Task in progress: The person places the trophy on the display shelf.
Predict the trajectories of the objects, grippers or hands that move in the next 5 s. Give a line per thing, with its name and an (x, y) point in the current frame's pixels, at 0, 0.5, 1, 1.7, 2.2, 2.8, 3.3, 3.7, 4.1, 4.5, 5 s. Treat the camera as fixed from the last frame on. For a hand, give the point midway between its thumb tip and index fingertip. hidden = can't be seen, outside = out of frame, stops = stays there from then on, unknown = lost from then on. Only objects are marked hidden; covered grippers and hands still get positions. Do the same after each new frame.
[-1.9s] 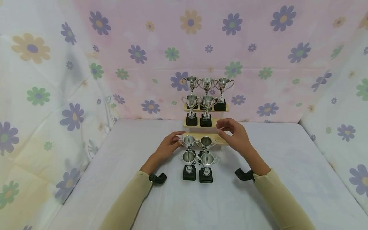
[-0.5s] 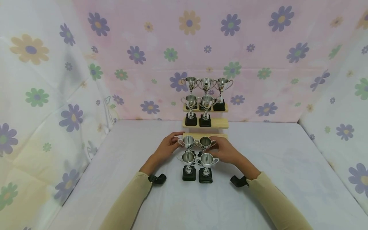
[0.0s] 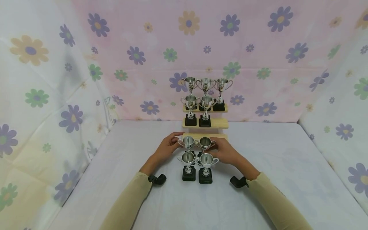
silver trophy with black base: (205, 149) (205, 149) (207, 148) (212, 142) (217, 136) (220, 131) (222, 124) (223, 120) (223, 115) (223, 114) (221, 113)
right hand: (199, 150) (199, 149) (200, 149) (207, 142) (212, 138) (216, 133) (218, 126) (219, 120) (219, 115) stops

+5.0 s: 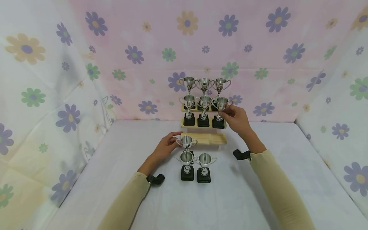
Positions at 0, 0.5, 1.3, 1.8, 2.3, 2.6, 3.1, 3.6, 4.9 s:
right hand: (216, 113) (216, 113) (216, 113) (218, 112) (222, 118) (221, 123) (216, 134) (209, 144) (199, 167)

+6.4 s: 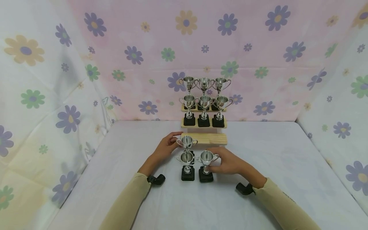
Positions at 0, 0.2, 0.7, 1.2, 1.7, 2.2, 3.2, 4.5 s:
silver trophy with black base: (206, 167) (207, 166) (209, 162) (211, 154) (210, 144) (206, 136) (197, 128) (190, 128)
right hand: (200, 166) (201, 165) (203, 161) (204, 152) (206, 145) (203, 137) (193, 130) (187, 129)

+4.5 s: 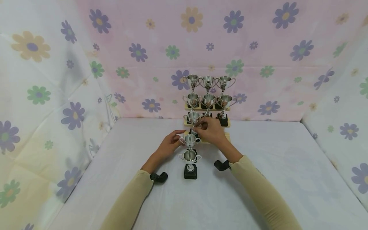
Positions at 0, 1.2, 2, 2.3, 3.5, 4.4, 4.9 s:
right hand: (191, 127) (190, 126) (199, 128) (199, 132) (188, 148) stops

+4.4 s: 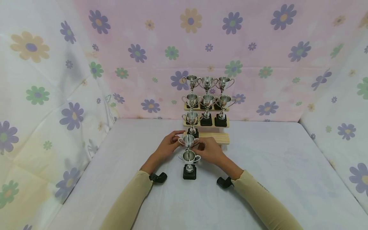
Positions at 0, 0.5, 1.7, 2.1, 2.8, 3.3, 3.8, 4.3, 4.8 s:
silver trophy with black base: (189, 147) (189, 147) (196, 144) (200, 139) (206, 133) (207, 130) stops
right hand: (187, 148) (188, 148) (193, 144) (197, 139) (202, 133) (204, 130) stops

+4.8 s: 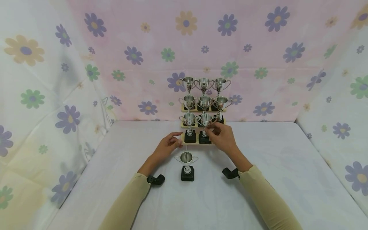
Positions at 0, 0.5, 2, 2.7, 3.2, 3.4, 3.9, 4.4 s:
right hand: (202, 130) (201, 130) (208, 132) (199, 146) (190, 158) (187, 161) (183, 165) (183, 165)

